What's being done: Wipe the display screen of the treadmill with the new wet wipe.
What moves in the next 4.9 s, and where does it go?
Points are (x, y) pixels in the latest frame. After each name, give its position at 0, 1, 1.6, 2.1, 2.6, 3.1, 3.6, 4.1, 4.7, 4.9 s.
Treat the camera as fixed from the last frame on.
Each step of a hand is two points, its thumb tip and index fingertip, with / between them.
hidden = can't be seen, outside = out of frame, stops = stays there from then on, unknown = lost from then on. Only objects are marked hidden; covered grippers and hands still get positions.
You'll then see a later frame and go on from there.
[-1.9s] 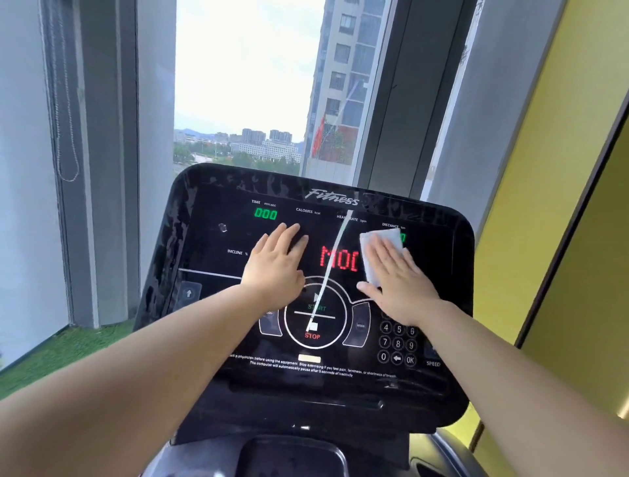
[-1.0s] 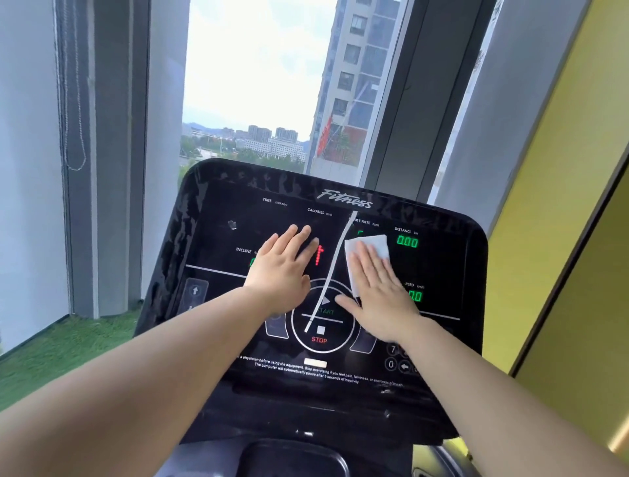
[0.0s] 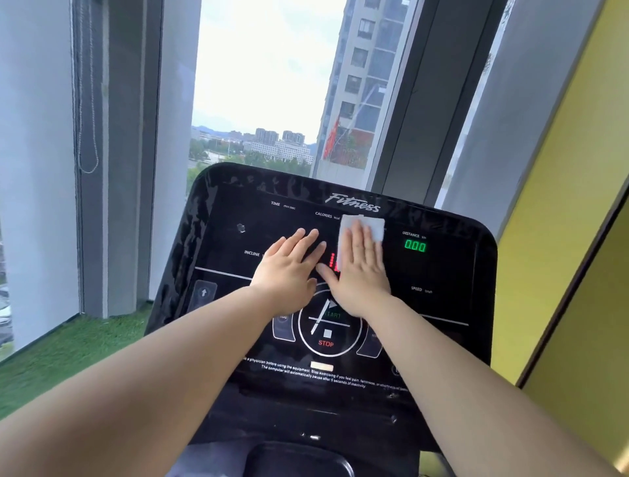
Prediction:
white wet wipe: (361, 236) (355, 226) (308, 233) (303, 230) (309, 213) (302, 206) (285, 203) (271, 203) (256, 200) (220, 249)
left hand: (319, 271)/(325, 232) (266, 268)/(264, 228) (266, 268)/(264, 228) (233, 269)/(224, 226) (230, 267)/(224, 226) (230, 268)/(224, 226) (210, 260)/(201, 223) (205, 274)/(194, 235) (204, 278)/(193, 235) (199, 280)/(195, 235)
right hand: (320, 262)/(350, 224) (305, 248)/(340, 215) (273, 269)/(298, 224) (263, 261)/(291, 219) (269, 243)/(295, 203) (264, 238)/(290, 195) (253, 239)/(273, 193) (244, 241)/(257, 193) (224, 238)/(242, 193) (200, 300)/(203, 245)

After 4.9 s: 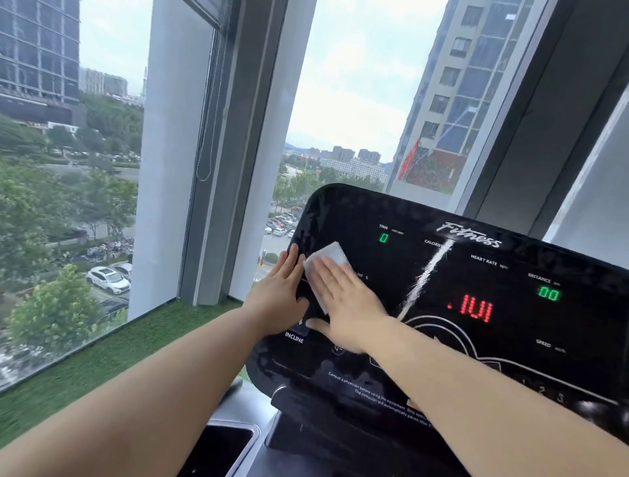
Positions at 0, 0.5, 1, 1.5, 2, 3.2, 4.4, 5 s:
white wet wipe: (327, 266) (342, 239) (336, 246) (331, 271) (338, 270) (345, 304) (353, 334) (365, 356)
left hand: (304, 291)/(304, 248) (300, 290)/(305, 248) (301, 287)/(305, 247) (298, 283)/(302, 248) (286, 316)/(290, 276) (298, 328)/(289, 279) (299, 328)/(290, 280) (332, 360)/(339, 309)
right hand: (305, 311)/(313, 259) (313, 271)/(330, 228) (304, 281)/(324, 237) (297, 306)/(318, 260) (304, 303)/(325, 258) (311, 342)/(334, 294) (321, 387)/(341, 326) (342, 399)/(359, 367)

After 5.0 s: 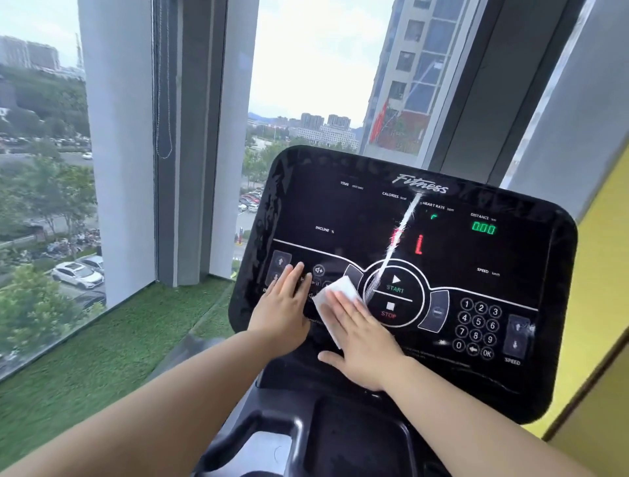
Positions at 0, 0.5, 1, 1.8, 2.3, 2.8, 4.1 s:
white wet wipe: (336, 300) (358, 290) (376, 282) (388, 324) (414, 329) (409, 332) (510, 344)
left hand: (307, 306)/(309, 262) (309, 309)/(307, 261) (321, 305)/(323, 260) (344, 323)/(354, 280) (363, 331)/(370, 287) (370, 335)/(377, 293) (421, 363)/(433, 322)
right hand: (318, 336)/(332, 311) (330, 331)/(343, 285) (346, 322)/(362, 274) (385, 357)/(387, 334) (406, 362)/(411, 329) (397, 367)/(402, 337) (465, 356)/(499, 328)

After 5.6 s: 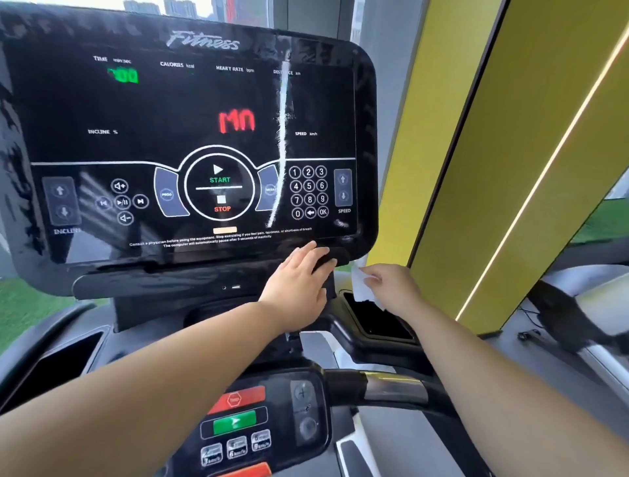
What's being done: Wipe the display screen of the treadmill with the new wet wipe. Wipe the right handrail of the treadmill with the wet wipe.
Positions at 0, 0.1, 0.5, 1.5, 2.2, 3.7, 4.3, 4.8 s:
white wet wipe: (362, 283) (370, 289) (315, 311) (302, 300) (367, 327) (407, 340) (403, 307) (423, 301)
left hand: (325, 281)/(335, 252) (315, 288)/(326, 282) (284, 322)/(286, 326) (282, 325)/(295, 321) (318, 332)/(312, 340) (390, 346)/(384, 333) (407, 349)/(398, 337) (410, 350)/(396, 339)
right hand: (372, 277)/(364, 274) (384, 282)/(374, 280) (327, 321)/(308, 307) (308, 310)/(288, 305) (373, 320)/(354, 317) (417, 354)/(393, 336) (418, 311)/(394, 305) (441, 301)/(418, 294)

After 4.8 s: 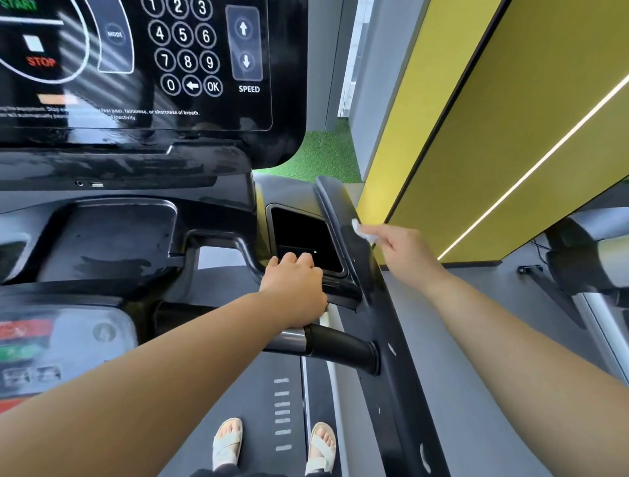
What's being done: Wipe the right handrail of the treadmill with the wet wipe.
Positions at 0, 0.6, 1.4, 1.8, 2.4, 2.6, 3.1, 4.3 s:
white wet wipe: (363, 232) (355, 240) (350, 230) (335, 194) (369, 276) (361, 257) (376, 301) (380, 319)
left hand: (322, 286)/(319, 270) (323, 281)/(320, 265) (325, 277)/(320, 263) (325, 276)/(320, 264) (325, 283)/(322, 267) (324, 287)/(325, 275) (341, 315)/(347, 306) (366, 338)/(354, 333)
right hand: (384, 235)/(359, 222) (342, 262)/(346, 233) (334, 254)/(340, 224) (319, 211)/(324, 191) (355, 301)/(356, 268) (348, 276)/(350, 252) (372, 301)/(378, 279) (392, 325)/(378, 312)

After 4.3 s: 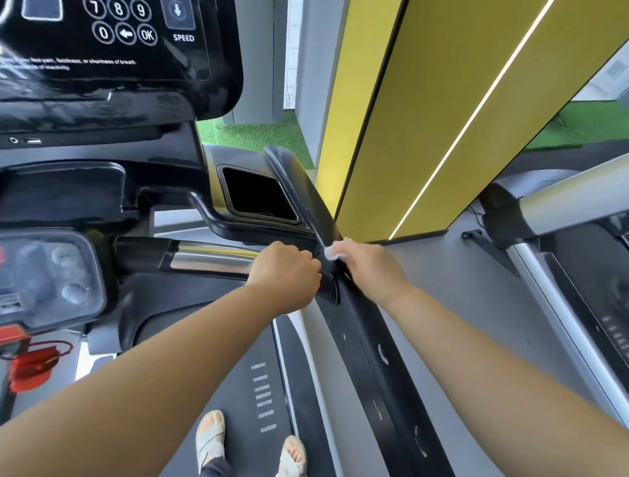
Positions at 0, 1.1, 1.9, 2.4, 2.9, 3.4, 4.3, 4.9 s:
white wet wipe: (334, 252) (363, 300) (338, 254) (374, 333) (324, 328) (302, 349) (308, 377) (341, 332)
left hand: (322, 265)/(313, 267) (327, 264)/(313, 266) (326, 264)/(312, 267) (330, 267)/(323, 268) (310, 321)/(312, 320) (285, 324)/(301, 330) (310, 351)/(322, 347) (350, 345)/(340, 319)
right hand: (345, 254)/(332, 247) (372, 293)/(358, 295) (346, 253)/(338, 248) (380, 320)/(368, 332) (325, 321)/(333, 302) (311, 330)/(302, 325) (313, 345)/(310, 350) (357, 318)/(367, 285)

